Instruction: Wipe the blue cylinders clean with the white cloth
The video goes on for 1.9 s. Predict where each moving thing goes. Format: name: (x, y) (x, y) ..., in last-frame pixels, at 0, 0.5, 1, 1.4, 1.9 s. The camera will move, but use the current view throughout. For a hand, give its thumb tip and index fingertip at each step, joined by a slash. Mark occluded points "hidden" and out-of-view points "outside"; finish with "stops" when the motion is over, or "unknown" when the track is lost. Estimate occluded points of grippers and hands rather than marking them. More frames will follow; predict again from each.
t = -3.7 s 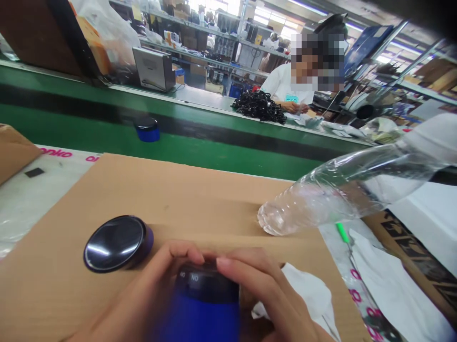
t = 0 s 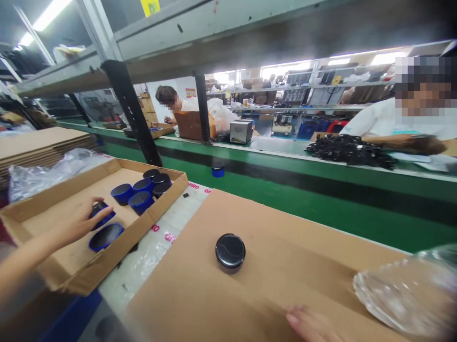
blue cylinder with black cap: (101, 213) (118, 221) (118, 221) hidden hidden
blue cylinder with black cap: (230, 254) (230, 254) (273, 277) (286, 309) (283, 296)
left hand: (115, 199)/(107, 203) (163, 253)/(172, 223) (295, 317)/(286, 257) (266, 303)/(291, 273) (265, 290)/(272, 261)

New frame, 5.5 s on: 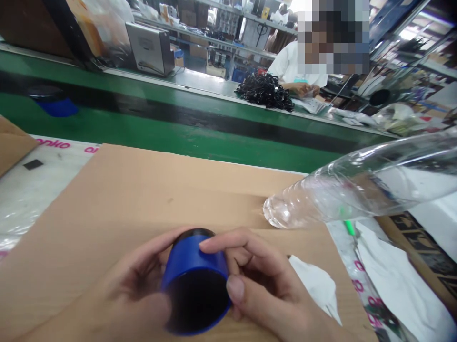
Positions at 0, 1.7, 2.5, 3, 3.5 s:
blue cylinder with black cap: (196, 281) (199, 279) (188, 268) (187, 273) (198, 287)
right hand: (207, 285)/(189, 252) (224, 272)/(194, 239) (212, 285)/(192, 221) (173, 333)/(189, 221) (207, 307)/(204, 221)

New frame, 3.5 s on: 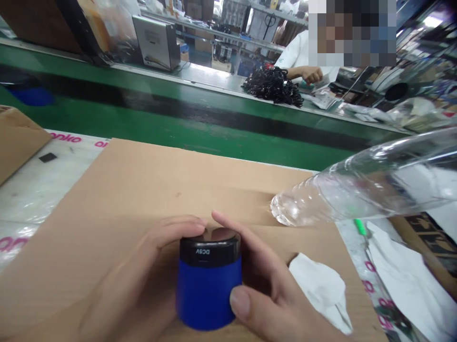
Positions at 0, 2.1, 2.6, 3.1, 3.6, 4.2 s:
blue cylinder with black cap: (209, 279) (207, 302) (204, 310) (201, 320) (186, 288) (194, 286)
right hand: (219, 299)/(212, 215) outside/(195, 210) (281, 301)/(220, 215) (240, 296)/(207, 232) outside (172, 313)/(201, 205)

